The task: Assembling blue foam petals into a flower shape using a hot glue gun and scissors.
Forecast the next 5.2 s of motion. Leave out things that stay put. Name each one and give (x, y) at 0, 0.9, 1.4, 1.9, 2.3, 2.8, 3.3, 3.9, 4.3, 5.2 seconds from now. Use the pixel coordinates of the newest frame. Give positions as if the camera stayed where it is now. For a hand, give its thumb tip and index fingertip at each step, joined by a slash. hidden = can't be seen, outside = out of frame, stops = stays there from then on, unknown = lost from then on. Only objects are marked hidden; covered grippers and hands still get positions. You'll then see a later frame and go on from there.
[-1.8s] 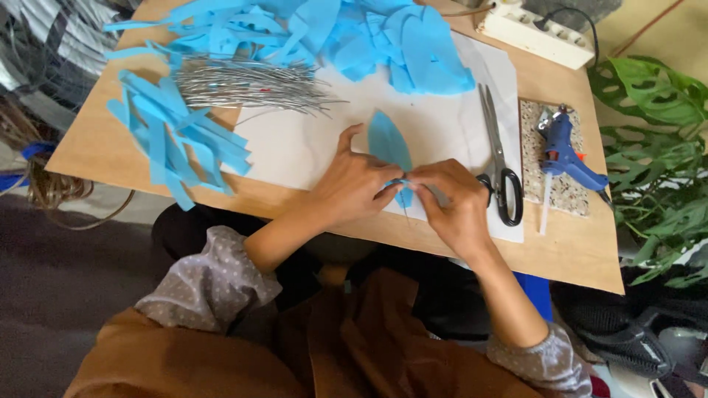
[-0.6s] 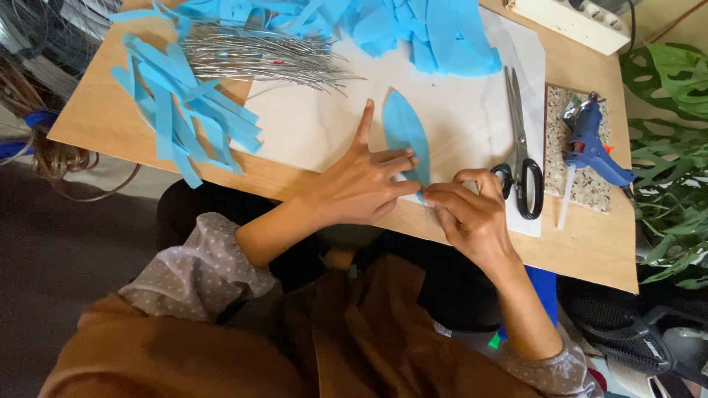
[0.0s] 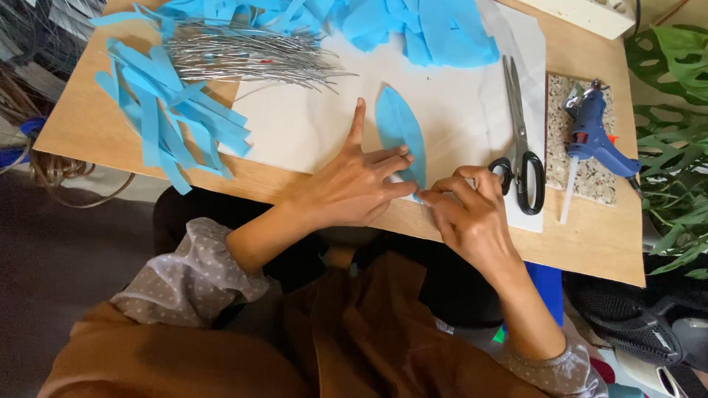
blue foam petal with wire stem: (400, 135) (495, 237) (465, 246) (413, 226) (392, 217) (413, 260) (409, 255) (409, 252) (409, 256) (395, 251)
black-handled scissors: (520, 140) (520, 140) (520, 140) (514, 138) (566, 197) (493, 311) (480, 314) (476, 312) (474, 312) (498, 289)
left hand: (392, 186)/(415, 187) (491, 243)/(485, 245) (480, 240)/(471, 236) (427, 208)/(427, 198) (403, 202)/(404, 195) (436, 253)/(430, 242) (433, 253)/(406, 197) (432, 255)/(411, 193) (434, 259)/(417, 193) (418, 231)/(425, 207)
right hand: (429, 199)/(421, 201) (502, 220)/(490, 235) (555, 167)/(546, 165) (505, 174)/(517, 147) (537, 253)/(569, 217) outside/(464, 295) (545, 393)/(455, 302) (534, 391)/(454, 305) (530, 390)/(453, 314) (529, 349)/(469, 271)

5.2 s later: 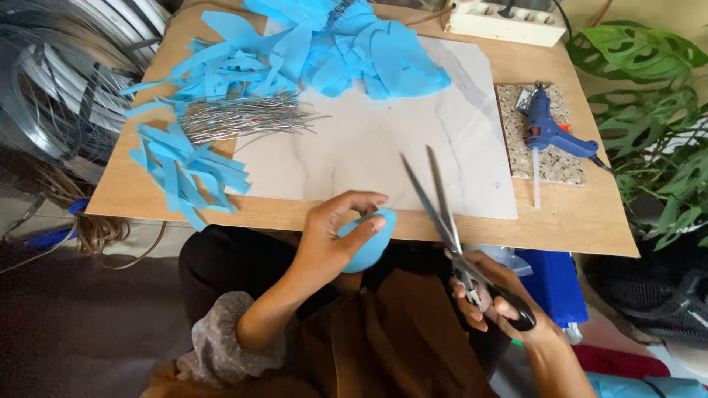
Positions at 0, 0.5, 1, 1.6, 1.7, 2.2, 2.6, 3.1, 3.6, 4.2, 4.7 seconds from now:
blue foam petal with wire stem: (367, 241) (373, 252) (368, 243) (361, 244) (363, 243) (365, 223) (333, 177) outside hidden hidden hidden
black-handled scissors: (458, 258) (509, 161) (476, 143) (448, 137) stops
blue foam petal: hidden hidden hidden hidden hidden hidden hidden hidden hidden (431, 34) (374, 158)
left hand: (382, 220)/(386, 201) (383, 218)/(380, 214) (374, 211)/(372, 208) (367, 211)/(365, 214) (367, 213)/(365, 214) (356, 229)/(349, 233) (290, 203)/(283, 194) (280, 170)/(292, 165) (317, 175)/(314, 163) (320, 182)/(317, 172) (314, 187)/(320, 170)
right hand: (497, 306)/(447, 257) (497, 199)/(511, 179) (469, 168)/(484, 167) (377, 218)/(375, 209) (379, 216)/(378, 210) (404, 206)/(420, 153) (377, 147)/(370, 148) outside (414, 29)/(411, 32) (453, 37)/(444, 37) (385, 146)/(376, 125)

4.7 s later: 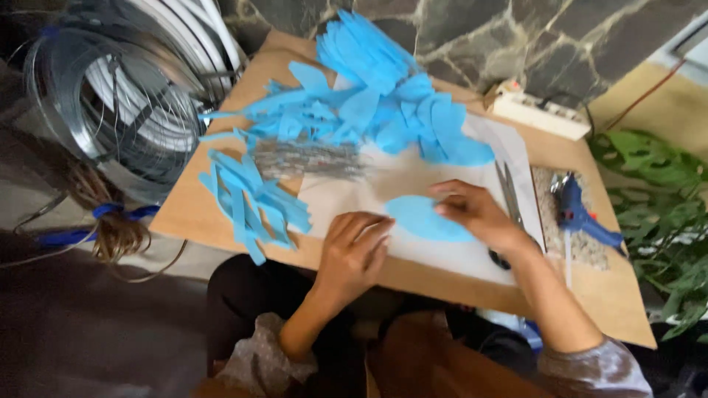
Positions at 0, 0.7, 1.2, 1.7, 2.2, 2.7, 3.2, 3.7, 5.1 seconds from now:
blue foam petal: (427, 218) (418, 233) (429, 234) stops
thin metal wire: hidden hidden hidden hidden (327, 129) (388, 240) (425, 248) (424, 256) (422, 258)
left hand: (387, 243)/(397, 228) (385, 292)/(390, 284) (289, 307)/(296, 308) (284, 312)/(289, 307) (279, 263)/(289, 250) (384, 239)/(382, 226) (438, 261)/(431, 241) (426, 251)/(419, 228) (427, 255)/(422, 247)
right hand: (441, 209)/(435, 189) (429, 253)/(422, 236) (312, 150)/(304, 142) (316, 137)/(309, 139) (332, 145)/(325, 165) (412, 271)/(404, 261) (442, 281)/(435, 277) (440, 280)/(435, 273) (444, 300)/(445, 289)

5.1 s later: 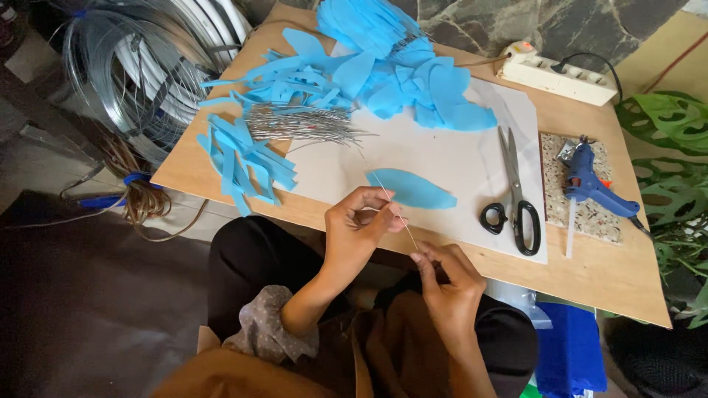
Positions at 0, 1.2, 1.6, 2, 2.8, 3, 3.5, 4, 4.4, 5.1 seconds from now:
thin metal wire: (397, 212) (438, 214) (412, 196) stops
blue hot glue gun: (586, 181) (586, 181) (586, 181) (586, 181) (586, 181) (586, 181) (586, 183) (646, 168) (440, 143) (421, 143)
left hand: (395, 205)/(393, 199) (407, 219)/(397, 186) (403, 216)/(397, 188) (403, 217)/(398, 187) (409, 216)/(405, 182) (409, 218)/(407, 184) (408, 219)/(404, 185) (405, 218)/(401, 184) (400, 220)/(399, 189) (397, 215)/(394, 188)
right hand: (416, 253)/(418, 243) (469, 239)/(467, 227) (444, 231)/(435, 222) (439, 231)/(432, 225) (452, 237)/(442, 225) (494, 240)/(495, 217) (602, 212)/(606, 178) (625, 184)/(648, 188) (434, 153)/(457, 164) (415, 149)/(445, 162)

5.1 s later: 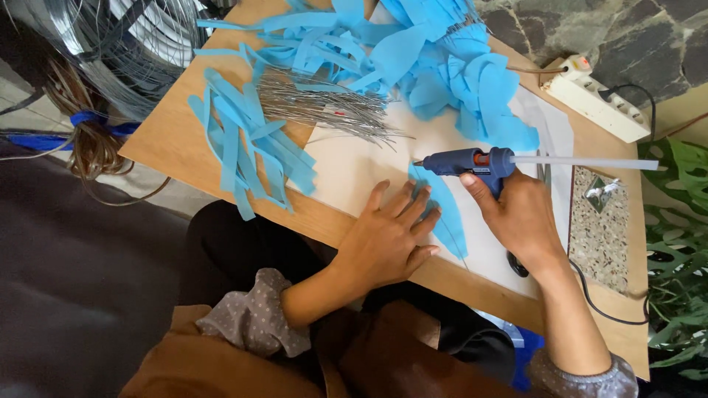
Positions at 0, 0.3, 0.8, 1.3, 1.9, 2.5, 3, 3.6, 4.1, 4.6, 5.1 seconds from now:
blue hot glue gun: (478, 165) (478, 166) (490, 171) (484, 182) (498, 189) (494, 196) (500, 205) (503, 207) (508, 216) (506, 216) (519, 229)
right hand: (468, 169)/(497, 192) (466, 172)/(497, 191) (480, 184)/(509, 206) (474, 192)/(505, 218) (485, 203)/(518, 225) (484, 210)/(518, 236) (488, 219)/(528, 250) (493, 221)/(535, 247) (498, 231)/(545, 261) (496, 231)/(539, 257) (514, 245)/(510, 234)

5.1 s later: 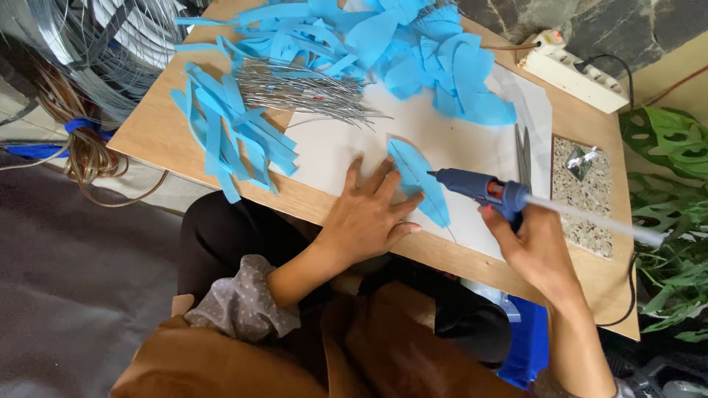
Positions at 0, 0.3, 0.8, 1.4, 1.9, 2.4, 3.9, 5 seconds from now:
blue hot glue gun: (489, 192) (496, 236) (610, 190) (594, 191) stops
narrow blue foam strip: hidden hidden hidden hidden hidden (338, 232) (407, 160) (410, 158)
left hand: (421, 229)/(421, 193) (421, 233)/(409, 189) (412, 242)/(419, 200) (333, 286)/(347, 268) (214, 280)/(234, 262) (340, 228)/(340, 217) (383, 167)/(387, 153) (385, 174)/(391, 159)
right hand: (487, 210)/(485, 201) (526, 257)/(519, 220) (611, 217)/(628, 190) (511, 160)/(507, 138) (232, 129)/(241, 129) (352, 238)/(356, 241) (418, 153)/(413, 150) (421, 160)/(415, 155)

